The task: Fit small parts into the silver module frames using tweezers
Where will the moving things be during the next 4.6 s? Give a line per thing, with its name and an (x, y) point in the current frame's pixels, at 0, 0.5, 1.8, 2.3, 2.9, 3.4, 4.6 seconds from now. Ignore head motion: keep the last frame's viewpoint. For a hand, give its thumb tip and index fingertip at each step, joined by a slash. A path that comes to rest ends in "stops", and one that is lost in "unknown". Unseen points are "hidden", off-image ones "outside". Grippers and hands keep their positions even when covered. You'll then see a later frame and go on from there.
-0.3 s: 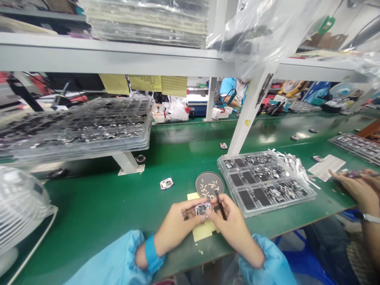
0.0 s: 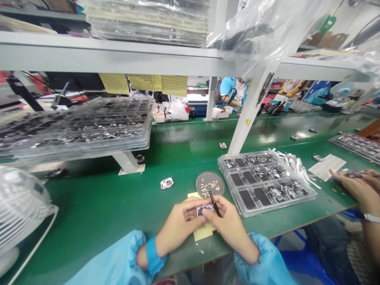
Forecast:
black tweezers: (214, 203) (216, 203) (217, 176) (234, 205) (237, 217) (233, 213) (235, 217)
silver module frame: (205, 210) (204, 206) (205, 203) (193, 182) (181, 171) (167, 159) (167, 159)
silver module frame: (223, 146) (223, 146) (223, 146) (223, 146) (217, 146) (208, 203) (206, 219)
small dark screen component: (205, 211) (204, 208) (203, 203) (191, 183) hidden hidden hidden
left hand: (208, 218)/(211, 203) (206, 211)/(209, 205) (198, 198)/(208, 207) (188, 179)/(191, 183) (219, 151)/(215, 145) (210, 222)/(207, 200) (211, 217)/(209, 213)
right hand: (203, 210)/(205, 205) (203, 206)/(208, 211) (216, 181)/(214, 184) (227, 207)/(225, 214) (231, 218)/(227, 219) (222, 223)/(221, 222) (223, 220)/(223, 218)

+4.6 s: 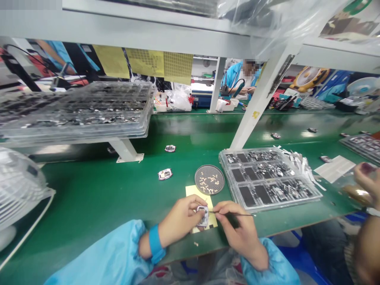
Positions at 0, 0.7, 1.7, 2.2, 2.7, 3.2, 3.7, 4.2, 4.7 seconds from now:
black tweezers: (233, 214) (239, 220) (256, 213) (232, 151) (240, 181) (226, 212) (226, 204) stops
silver module frame: (202, 216) (203, 216) (202, 213) (201, 213) (203, 212) (205, 207) stops
small dark screen component: hidden hidden hidden (232, 158) (233, 181) (205, 211) (206, 208) stops
left hand: (208, 211)/(206, 207) (209, 211)/(208, 207) (207, 204)/(208, 202) (209, 206)/(205, 205) (204, 203)/(206, 203) (201, 204)/(208, 198) (205, 215)/(209, 196) (204, 213)/(208, 197) (204, 211)/(208, 196)
right hand: (220, 215)/(220, 214) (225, 224)/(225, 220) (251, 211)/(245, 213) (229, 160)/(233, 159) (226, 185)/(229, 184) (211, 210)/(213, 224) (212, 206)/(214, 220) stops

